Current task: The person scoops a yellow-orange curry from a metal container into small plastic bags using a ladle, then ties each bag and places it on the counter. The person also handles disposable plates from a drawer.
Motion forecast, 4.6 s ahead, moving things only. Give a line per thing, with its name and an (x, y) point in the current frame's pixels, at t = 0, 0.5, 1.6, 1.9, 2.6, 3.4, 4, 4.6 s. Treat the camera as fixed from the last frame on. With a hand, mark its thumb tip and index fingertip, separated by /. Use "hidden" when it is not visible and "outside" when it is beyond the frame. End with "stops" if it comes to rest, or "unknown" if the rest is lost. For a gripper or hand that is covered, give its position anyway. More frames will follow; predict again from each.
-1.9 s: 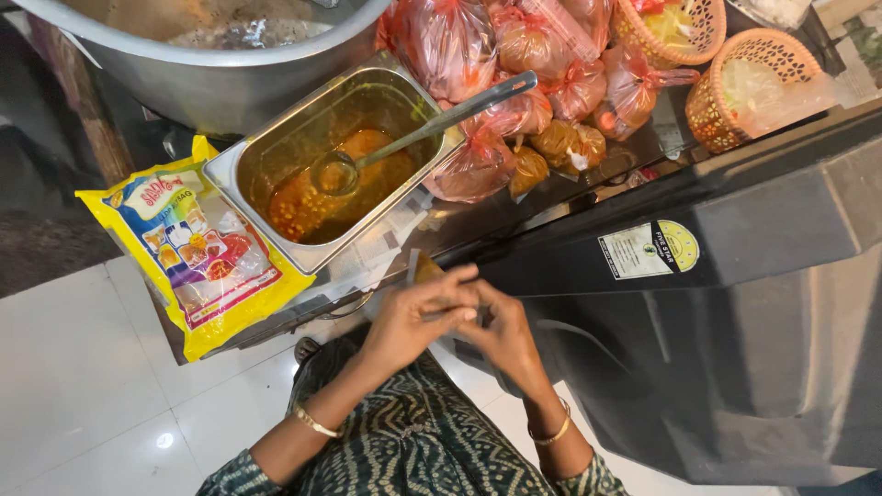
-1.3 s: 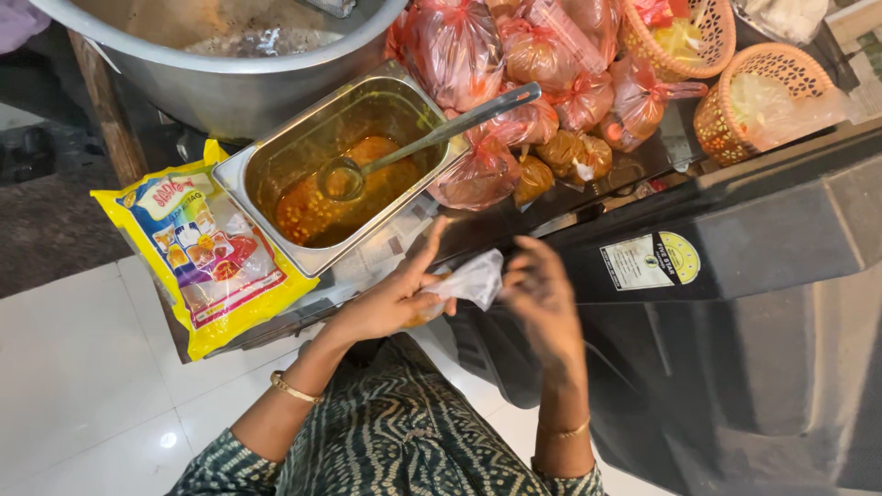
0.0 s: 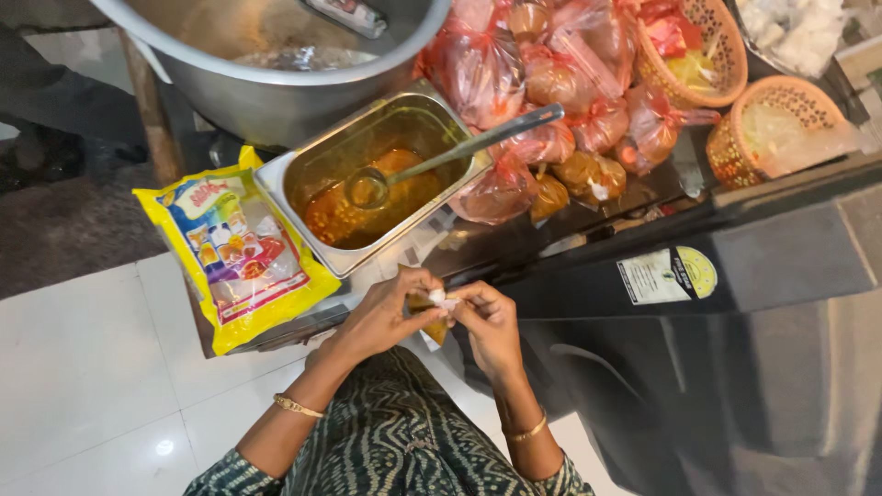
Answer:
small plastic bag of curry: (430, 316) (419, 343) (409, 391) (435, 316) (589, 170) (578, 165) (578, 165) hidden
wooden drawer: hidden hidden hidden hidden hidden hidden (326, 346) (356, 359)
left hand: (436, 315)/(425, 280) (418, 324)/(414, 292) (403, 374)/(418, 313) (434, 307)/(439, 257) (351, 322)/(358, 293) (182, 286)/(175, 268) (152, 434)/(152, 414) (277, 432)/(280, 415)
right hand: (453, 303)/(451, 298) (436, 316)/(433, 304) (446, 345)/(446, 332) (474, 322)/(494, 289) (604, 151)/(614, 152) (454, 268)/(452, 264) (345, 363)/(347, 335) (361, 422)/(361, 392)

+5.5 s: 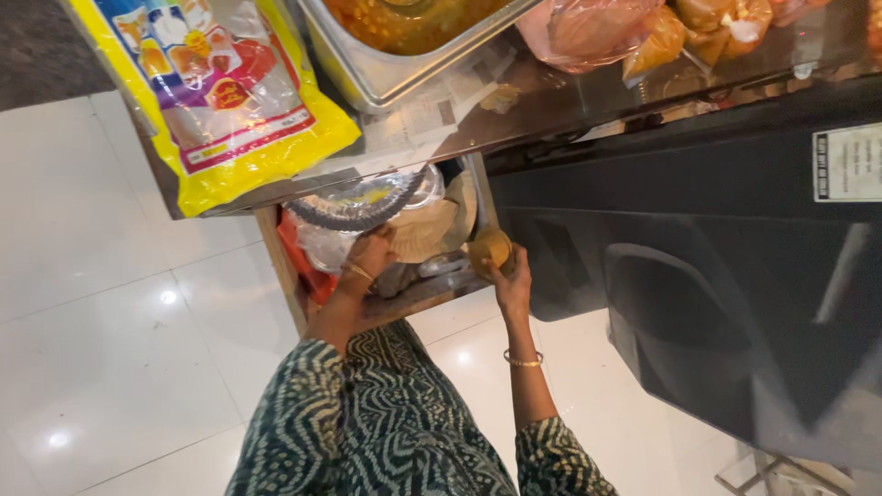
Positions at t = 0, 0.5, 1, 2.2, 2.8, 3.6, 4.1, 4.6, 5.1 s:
large silver foil plate: (358, 193) (358, 197) (409, 272) (540, 292) (377, 282) (377, 282) (377, 282) (377, 282) (361, 252)
small silver foil bowl: hidden hidden (325, 262) (392, 273) (330, 289) (434, 347) (442, 361) (390, 341) (424, 249)
left hand: (404, 251)/(402, 230) (376, 211)/(378, 191) (437, 364)/(450, 358) (360, 259)/(357, 251) (286, 287)/(290, 277) (403, 382)/(415, 357) (388, 372)/(368, 359) (376, 327)/(386, 321) (346, 268)/(315, 248)
right hand: (484, 259)/(507, 244) (480, 265)/(490, 248) (468, 282)/(470, 287) (608, 322)/(601, 332) (480, 281)/(477, 264) (431, 387)/(421, 374) (467, 386)/(463, 364) (395, 398)/(382, 366) (430, 240)/(444, 236)

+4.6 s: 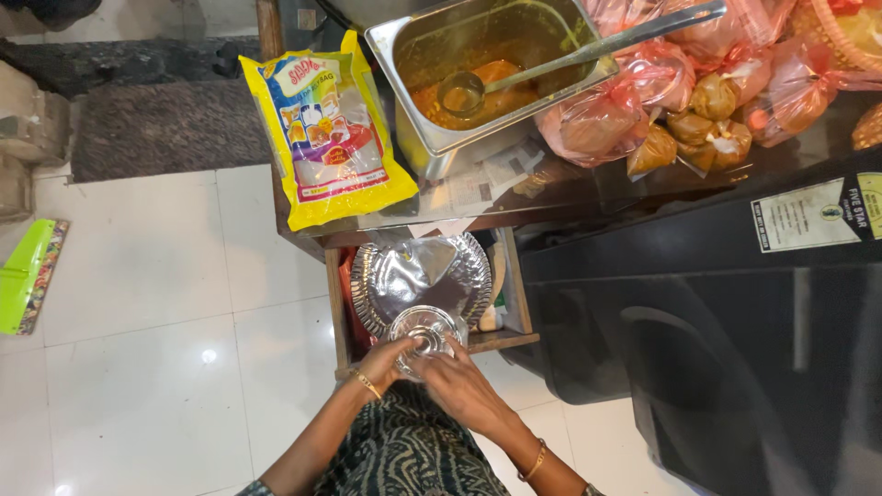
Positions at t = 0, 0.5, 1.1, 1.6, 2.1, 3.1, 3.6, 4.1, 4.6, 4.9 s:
wooden drawer: (430, 300) (430, 300) (430, 300) (432, 293) (406, 247) hidden hidden hidden hidden hidden
large silver foil plate: (420, 284) (409, 263) (427, 286) (587, 317) (664, 202) outside hidden hidden hidden hidden
small silver foil bowl: (425, 339) (461, 273) (479, 296) (625, 364) (783, 303) outside hidden hidden hidden hidden
empty clear plastic bag: hidden hidden hidden hidden hidden hidden hidden (338, 79) (367, 84) (317, 52)
left hand: (413, 337)/(422, 337) (395, 281)/(372, 264) (413, 339)/(373, 310) (430, 335)/(430, 336) (427, 248)/(429, 236) (404, 250)/(413, 226) (350, 161)/(349, 153) (276, 84)/(285, 86) (372, 94)/(343, 48) (327, 65)/(325, 54)
right hand: (423, 390)/(415, 357) (467, 269)/(480, 268) (475, 292)/(475, 293) (649, 386)/(665, 350) (727, 305)/(723, 297) outside (658, 105)/(647, 70) (406, 220)/(398, 213) (372, 263)/(369, 244) (403, 261)/(400, 246)

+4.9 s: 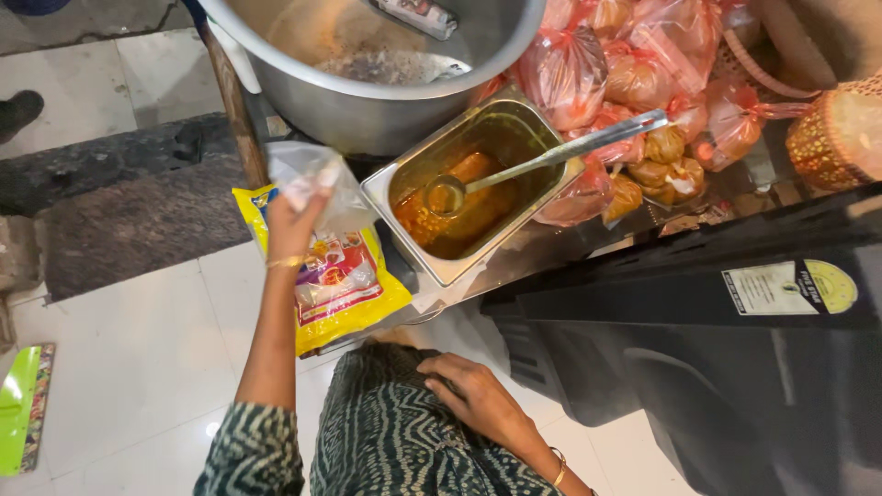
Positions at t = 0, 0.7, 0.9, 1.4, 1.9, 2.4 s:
empty clear plastic bag: (320, 186) (534, 398) (565, 408) (574, 431) (544, 447) (541, 421)
left hand: (331, 197)/(326, 185) (475, 386)/(475, 368) (502, 413)/(505, 406) (564, 446)/(538, 446) (517, 446)/(511, 437) (504, 418)/(507, 402)
right hand: (428, 386)/(422, 370) (581, 379)/(568, 376) (610, 389)/(601, 387) (588, 434)/(611, 407) (576, 452)/(574, 432) (570, 452)/(592, 444)

